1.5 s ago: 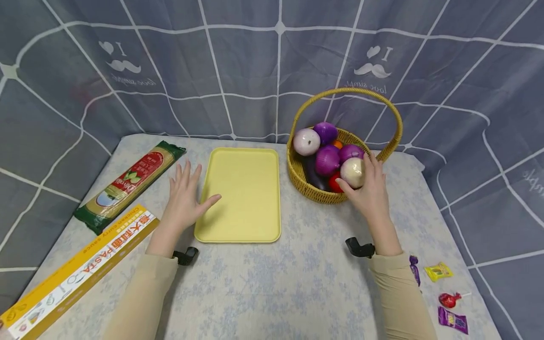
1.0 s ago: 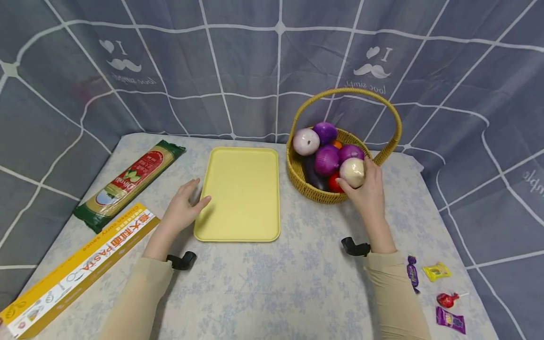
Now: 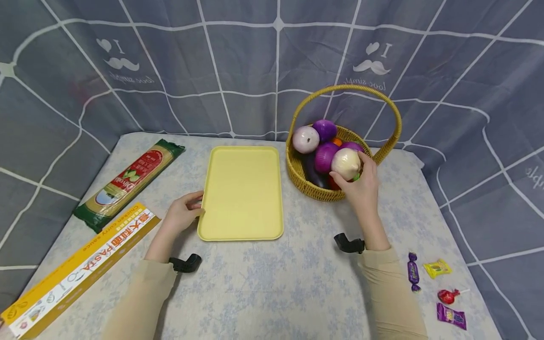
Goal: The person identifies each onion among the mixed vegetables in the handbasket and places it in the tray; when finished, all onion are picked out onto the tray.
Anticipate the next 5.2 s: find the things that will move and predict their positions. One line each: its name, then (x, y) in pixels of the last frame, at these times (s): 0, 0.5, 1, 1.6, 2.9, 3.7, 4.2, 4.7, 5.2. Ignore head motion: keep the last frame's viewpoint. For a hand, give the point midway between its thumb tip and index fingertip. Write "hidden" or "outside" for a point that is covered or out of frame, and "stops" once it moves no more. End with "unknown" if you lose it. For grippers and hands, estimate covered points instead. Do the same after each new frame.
cream white onion: (346, 163) (283, 158) (241, 163) (229, 165) stops
right hand: (342, 163) (280, 158) (237, 160) (226, 161) (290, 159) (328, 154) (322, 155) stops

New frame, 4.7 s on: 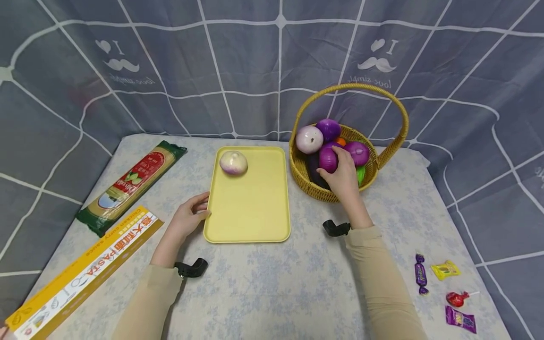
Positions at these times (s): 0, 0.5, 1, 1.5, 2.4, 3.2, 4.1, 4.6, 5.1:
magenta purple onion: (330, 158) (329, 159) (304, 163) (251, 178) (231, 186) (236, 186) stops
right hand: (323, 158) (323, 157) (297, 160) (244, 176) (222, 187) (230, 181) (335, 152) (349, 150) (353, 150)

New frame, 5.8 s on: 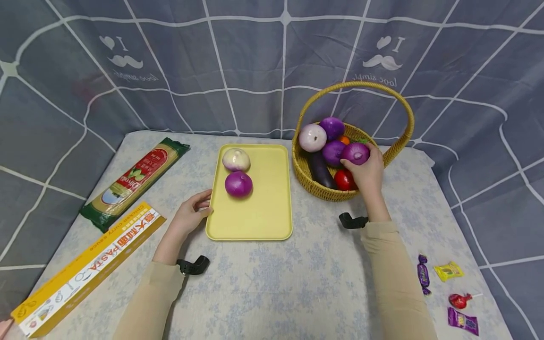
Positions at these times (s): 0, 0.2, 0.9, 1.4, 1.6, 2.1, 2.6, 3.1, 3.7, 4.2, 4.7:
magenta purple onion: (355, 155) (355, 155) (301, 174) (254, 202) (249, 206) (239, 215) stops
right hand: (353, 150) (352, 151) (298, 171) (250, 201) (243, 206) (234, 213) (236, 212) (250, 198) (302, 147) (313, 135) (309, 136)

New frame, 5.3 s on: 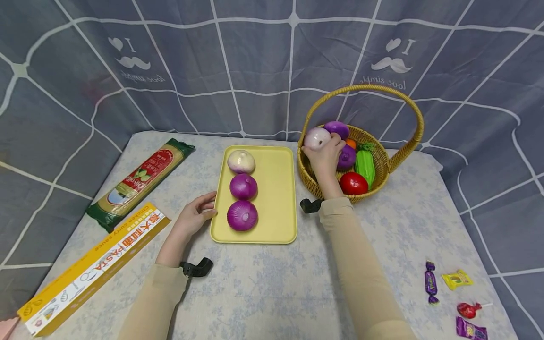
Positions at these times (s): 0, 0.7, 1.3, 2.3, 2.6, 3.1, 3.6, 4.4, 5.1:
pale lilac onion: (318, 141) (320, 142) (277, 156) (271, 164) stops
right hand: (314, 140) (316, 141) (275, 155) (270, 164) (270, 165) (270, 160) (306, 151) (346, 149) (342, 151)

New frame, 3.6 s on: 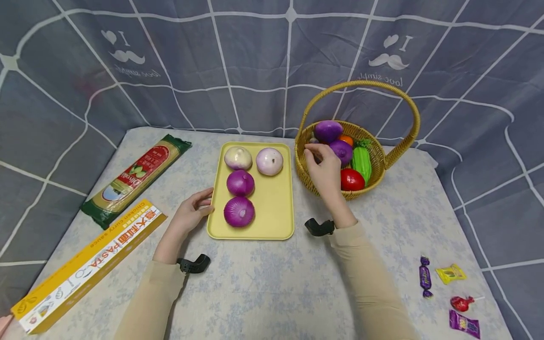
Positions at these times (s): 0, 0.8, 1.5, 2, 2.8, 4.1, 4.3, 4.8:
violet onion: (342, 152) (339, 153) (336, 153) (337, 154) (315, 160) (271, 183) stops
right hand: (303, 148) (343, 146) (339, 148) (337, 152) (315, 158) (268, 180) stops

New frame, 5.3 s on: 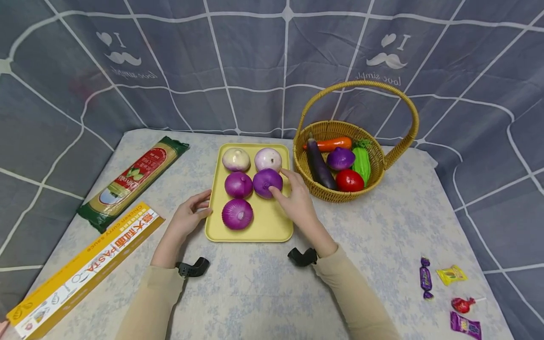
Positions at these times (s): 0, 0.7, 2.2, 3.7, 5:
dark violet onion: (341, 160) (341, 160) (335, 158) (310, 181) (273, 213)
right hand: (273, 178) (336, 154) (337, 155) (311, 180) (273, 213)

